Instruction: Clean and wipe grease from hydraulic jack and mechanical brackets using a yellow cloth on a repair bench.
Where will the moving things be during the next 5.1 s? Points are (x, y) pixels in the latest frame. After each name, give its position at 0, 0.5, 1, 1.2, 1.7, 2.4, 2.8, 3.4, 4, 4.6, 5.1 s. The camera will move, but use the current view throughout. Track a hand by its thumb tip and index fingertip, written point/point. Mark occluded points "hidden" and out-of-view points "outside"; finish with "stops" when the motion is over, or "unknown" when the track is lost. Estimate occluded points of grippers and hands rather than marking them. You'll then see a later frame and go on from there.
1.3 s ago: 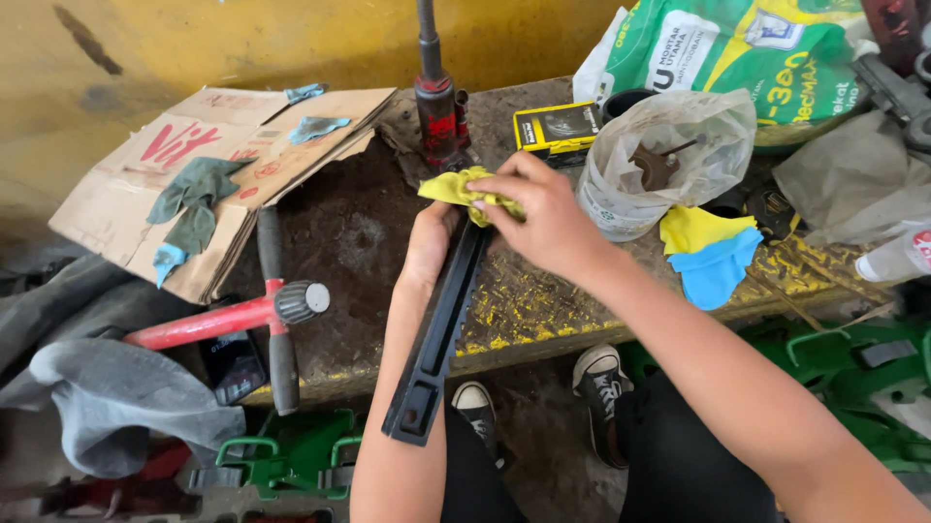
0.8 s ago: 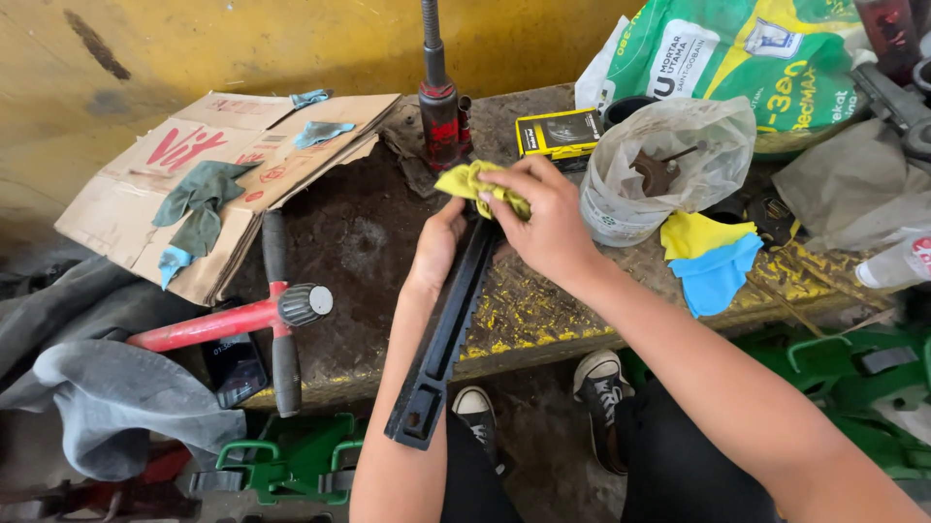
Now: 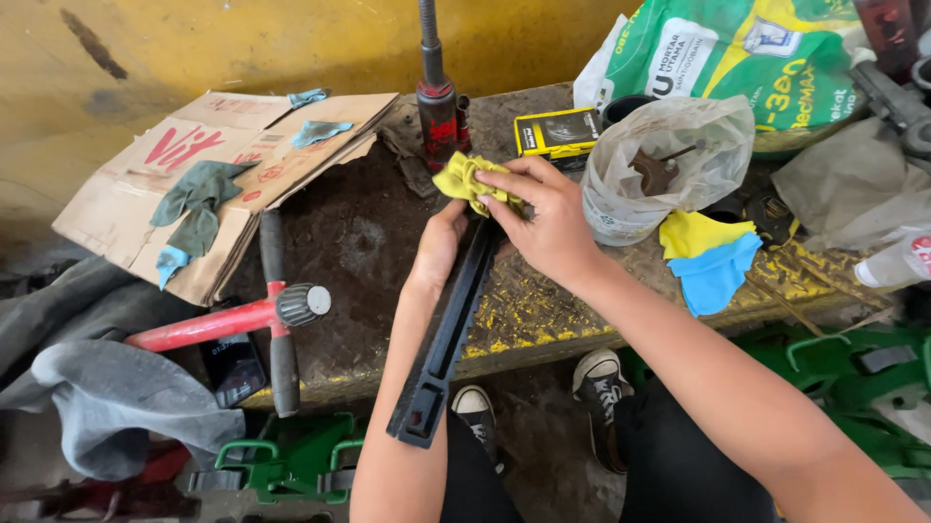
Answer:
black toothed jack stand post: (449, 321) (445, 318) (444, 300) (436, 305) (425, 295) (450, 318) (451, 314) (444, 303) (447, 307) (443, 315) (443, 303)
crumpled yellow cloth: (473, 180) (475, 192) (391, 380) (454, 207) (377, 404) (461, 175) (479, 193) (403, 388) (459, 199) (456, 179) (411, 385)
left hand: (464, 194)/(498, 190) (458, 192)/(494, 190) (433, 179)/(488, 192) (437, 183)/(485, 193) (406, 174)/(464, 179) (451, 189)/(487, 186) (450, 186)/(491, 190) (436, 183)/(486, 194) (442, 188)/(476, 187) (443, 184)/(484, 188) (431, 182)/(485, 192)
right hand: (483, 203)/(478, 176) (497, 226)/(484, 202) (441, 380)/(430, 368) (473, 228)/(469, 218) (411, 429)/(385, 420) (476, 197)/(475, 176) (499, 214)/(492, 199) (440, 413)/(429, 398) (482, 211)/(476, 194) (491, 224)/(469, 199) (454, 426)/(416, 399)

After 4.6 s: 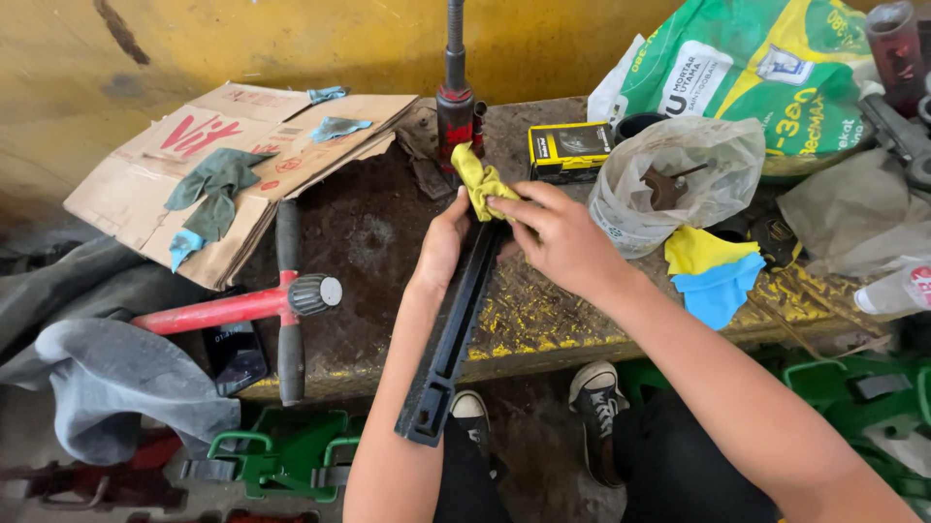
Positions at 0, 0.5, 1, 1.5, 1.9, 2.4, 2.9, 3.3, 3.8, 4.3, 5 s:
black toothed jack stand post: (455, 315) (455, 303) (453, 305) (460, 309) (455, 318) (463, 317) (466, 315) (465, 275) (480, 281) (452, 276) (447, 274)
crumpled yellow cloth: (482, 182) (428, 377) (442, 414) (460, 317) (493, 217) (499, 196) (512, 207) (511, 287) (503, 273) (474, 276) (428, 332)
left hand: (464, 187)/(503, 194) (453, 184)/(504, 198) (452, 184)/(501, 198) (461, 187)/(513, 203) (461, 191)/(500, 206) (478, 199)/(508, 213) (460, 189)/(501, 195) (369, 192)/(420, 167) (435, 175)/(442, 178) (417, 171)/(446, 135) (406, 167)/(449, 153)
right hand: (511, 227)/(493, 202) (468, 420)/(433, 391) (444, 443)/(426, 419) (494, 354)/(476, 328) (512, 238)/(504, 212) (516, 202)/(521, 178) (533, 219)/(537, 206) (484, 247)/(470, 283) (472, 300)/(498, 287) (438, 302)/(455, 284) (465, 362)/(446, 335)

